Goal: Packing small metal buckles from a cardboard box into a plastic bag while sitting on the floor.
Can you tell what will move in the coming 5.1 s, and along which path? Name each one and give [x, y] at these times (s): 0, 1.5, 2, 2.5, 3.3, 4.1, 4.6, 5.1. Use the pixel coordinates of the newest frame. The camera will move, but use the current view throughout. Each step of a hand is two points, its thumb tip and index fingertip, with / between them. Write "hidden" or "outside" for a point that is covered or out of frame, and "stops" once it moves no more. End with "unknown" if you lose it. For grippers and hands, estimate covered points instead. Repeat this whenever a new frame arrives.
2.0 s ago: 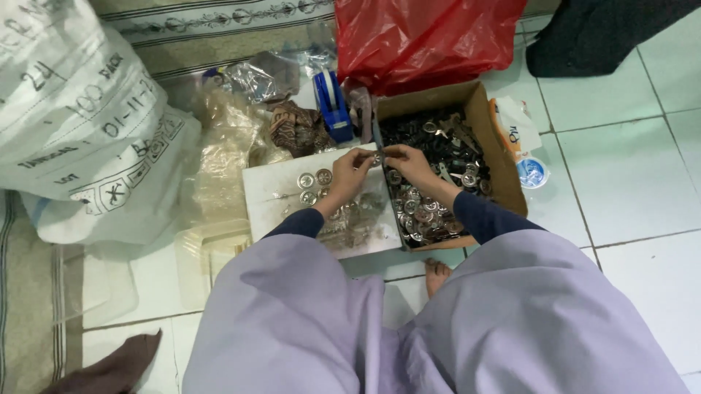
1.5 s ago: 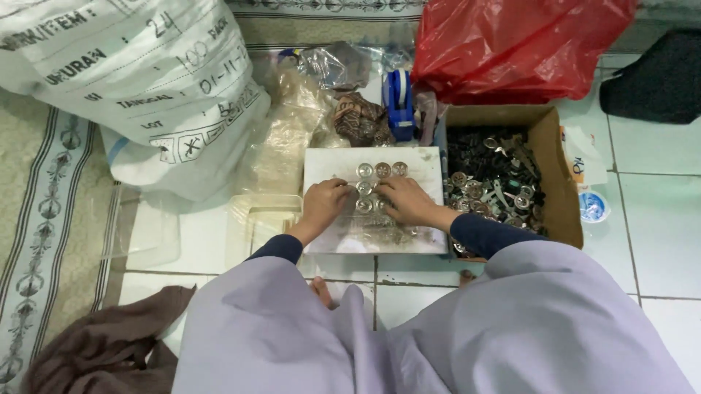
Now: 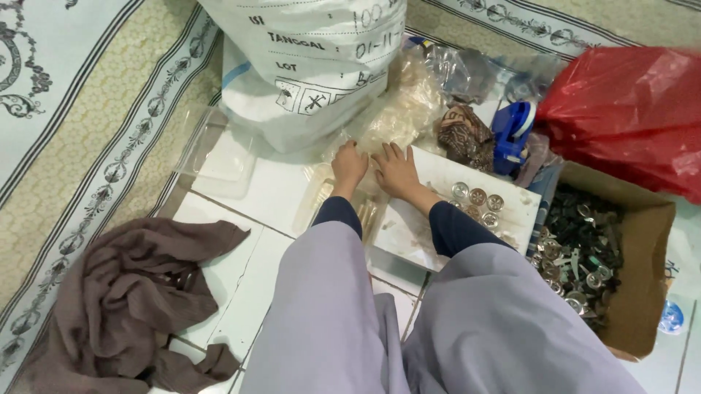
clear plastic bag: [370, 140] [489, 202] [514, 202] [495, 206] [472, 183] [437, 172] [433, 180] [433, 180]
left hand: [363, 153]/[353, 144] [497, 203]/[496, 199] [478, 212]/[471, 213] [449, 198]/[443, 203] [401, 171]/[398, 157] [433, 190]/[423, 194] [431, 208]/[408, 191] [456, 204]/[452, 200]
right hand: [376, 171]/[373, 156] [529, 195]/[508, 189] [582, 185]/[574, 171] [562, 195]/[558, 187] [547, 196]/[544, 193] [498, 204]/[492, 201] [456, 186]/[450, 187] [453, 193]/[452, 198]

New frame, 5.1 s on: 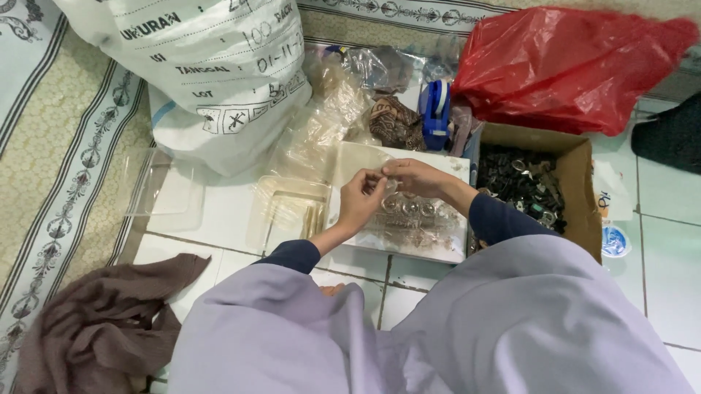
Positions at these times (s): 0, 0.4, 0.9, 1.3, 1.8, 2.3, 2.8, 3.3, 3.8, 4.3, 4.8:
clear plastic bag: [361, 164] [349, 162] [350, 159] [353, 159] [375, 165] [385, 157] [355, 151] [391, 186] [390, 173] [389, 166] [336, 133]
round metal buckle: hidden hidden [377, 191] [381, 189] [405, 165] hidden hidden hidden hidden hidden hidden
round metal buckle: [390, 192] [390, 192] [390, 192] [390, 192] [390, 192] [390, 192] [390, 192] [406, 174] [425, 155] [402, 157] hidden
round metal buckle: [392, 205] [392, 205] [392, 205] [392, 205] [392, 205] [392, 205] [392, 205] hidden hidden hidden [425, 124]
left hand: [386, 180]/[382, 179] [348, 170]/[347, 171] [353, 170]/[349, 168] [355, 172]/[354, 168] [383, 169]/[382, 168] [386, 158]/[385, 153] [356, 154]/[356, 155] [405, 187]/[406, 185] [387, 170]/[388, 169] [388, 167]/[390, 164] [321, 129]/[321, 126]
right hand: [382, 172]/[384, 177] [371, 172]/[373, 175] [377, 203]/[377, 185] [378, 200]/[380, 190] [406, 165]/[409, 159] [412, 143]/[412, 138] [382, 208]/[380, 189] [385, 211]/[388, 198] [418, 160]/[427, 161] [403, 161]/[404, 156] [427, 124]/[425, 122]

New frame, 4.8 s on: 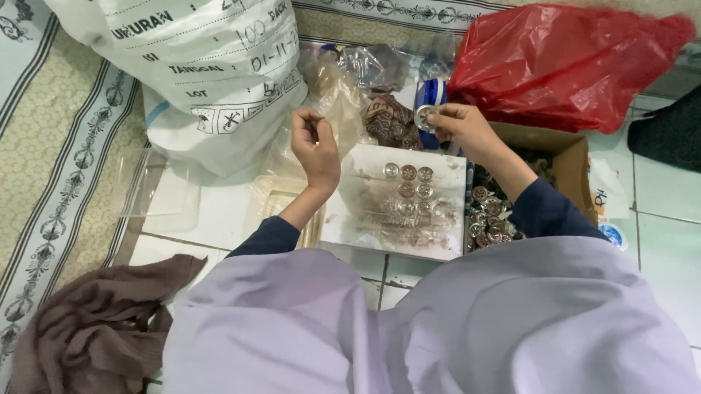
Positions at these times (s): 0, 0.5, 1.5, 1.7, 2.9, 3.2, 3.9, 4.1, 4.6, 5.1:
clear plastic bag: [337, 126] [380, 142] [354, 134] [380, 150] [348, 131] [377, 148] [398, 173] [400, 167] [356, 146] [395, 178]
round metal buckle: [425, 117] [403, 144] hidden hidden hidden hidden hidden hidden hidden hidden
round metal buckle: [409, 172] [409, 172] hidden hidden [411, 171] [412, 172] [420, 160] hidden hidden hidden
left hand: [323, 122]/[322, 119] [384, 146]/[384, 143] [353, 138]/[351, 135] [375, 146]/[375, 143] [333, 131]/[330, 128] [374, 150]/[373, 146] [397, 167]/[397, 163] [390, 163]/[389, 160] [351, 150]/[349, 148] [392, 170]/[392, 167]
right hand: [427, 117]/[425, 115] [411, 152]/[410, 136] [395, 179]/[395, 163] [389, 180]/[393, 167] [411, 177]/[409, 162] [412, 182]/[412, 167] [415, 162]/[420, 153] [413, 133]/[414, 130] [407, 197]/[405, 184] [401, 196]/[405, 185]

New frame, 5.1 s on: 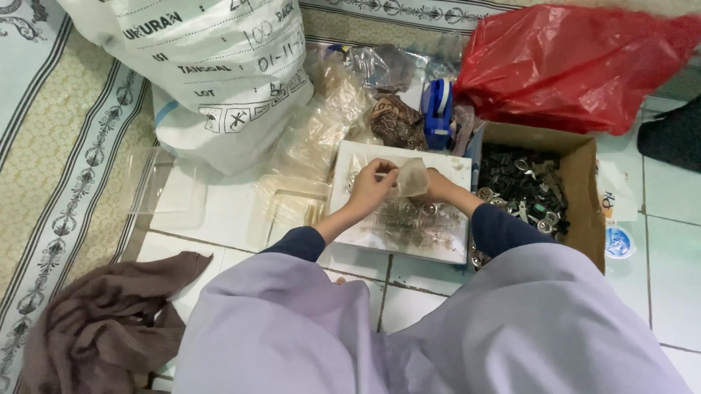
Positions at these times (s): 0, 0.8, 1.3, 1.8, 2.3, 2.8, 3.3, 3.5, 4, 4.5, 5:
clear plastic bag: [399, 177] [390, 176] [357, 140] [398, 180] [397, 178] [386, 173] [362, 159] [380, 159] [403, 184] [407, 179] [384, 160]
round metal buckle: hidden hidden [410, 207] [421, 192] [434, 172] [400, 176] hidden hidden hidden hidden hidden
round metal buckle: [431, 175] [431, 175] [431, 175] [431, 175] [431, 175] [431, 175] [433, 177] [433, 178] [453, 164] hidden hidden
left hand: [396, 170]/[396, 167] [398, 175]/[398, 171] [341, 137]/[339, 133] [406, 180]/[404, 175] [401, 175]/[399, 171] [374, 160]/[372, 156] [346, 156]/[342, 153] [366, 156]/[363, 153] [417, 182]/[415, 179] [404, 174]/[404, 172] [364, 157]/[362, 152]
right hand: [405, 195]/[408, 185] [413, 169]/[420, 165] [409, 221]/[407, 203] [408, 213]/[408, 196] [434, 163]/[432, 175] [423, 143]/[424, 151] [432, 188]/[431, 167] [431, 190]/[433, 174] [445, 158]/[452, 161] [447, 154]/[448, 153] [427, 210]/[425, 190]

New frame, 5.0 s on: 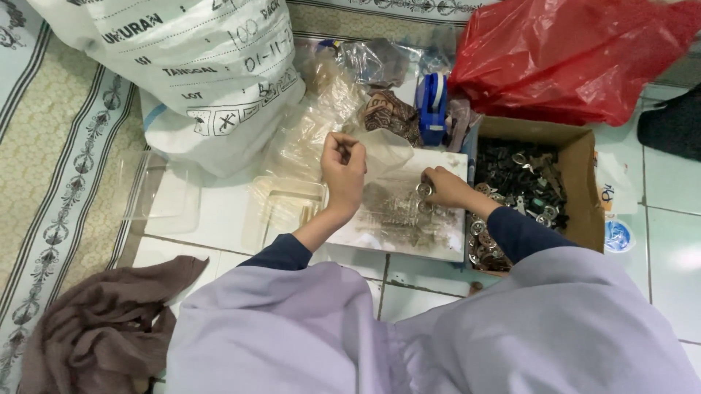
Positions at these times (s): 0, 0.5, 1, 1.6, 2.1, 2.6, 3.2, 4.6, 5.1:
clear plastic bag: [379, 151] [405, 162] [407, 166] [352, 150] [389, 180] [386, 177] [417, 161] [386, 145] [394, 148]
round metal buckle: [424, 189] [432, 182] [428, 167] hidden hidden hidden hidden hidden hidden
round metal buckle: [424, 207] hidden hidden [426, 208] [430, 196] [420, 173] hidden hidden hidden
left hand: [359, 148]/[356, 144] [398, 163]/[398, 158] [410, 167]/[410, 163] [327, 139]/[327, 141] [397, 178]/[395, 172] [397, 178]/[397, 174] [405, 159]/[404, 156] [404, 185]/[388, 172] [402, 189]/[394, 186]
right hand: [425, 201]/[423, 180] [426, 198]/[429, 183] [431, 172]/[435, 158] [425, 215]/[425, 196] [425, 198]/[429, 198] [418, 171]/[414, 171] [380, 207]/[383, 181] [410, 178]/[414, 179] [419, 190]/[413, 181]

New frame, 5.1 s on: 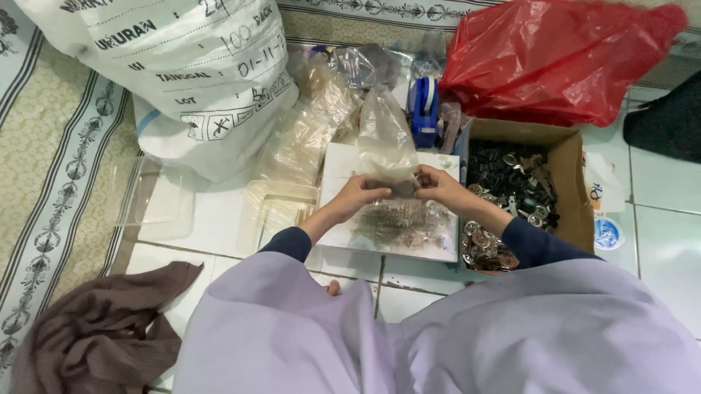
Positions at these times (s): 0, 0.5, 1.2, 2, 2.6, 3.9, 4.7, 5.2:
clear plastic bag: [387, 151] [392, 169] [388, 179] [398, 183] [399, 188] [399, 186] [398, 185] [400, 192]
left hand: [395, 192]/[388, 189] [388, 176]/[389, 178] [388, 187]/[389, 180] [395, 164]/[383, 143] [408, 158]/[402, 162] [372, 161]/[382, 162] [381, 164]/[379, 152] [378, 166]/[387, 164]
right hand: [412, 193]/[406, 183] [417, 197]/[417, 192] [406, 226]/[411, 222] [418, 172]/[414, 169] [408, 184]/[406, 180] [433, 152]/[423, 153] [424, 158]/[425, 136] [432, 165]/[424, 162]

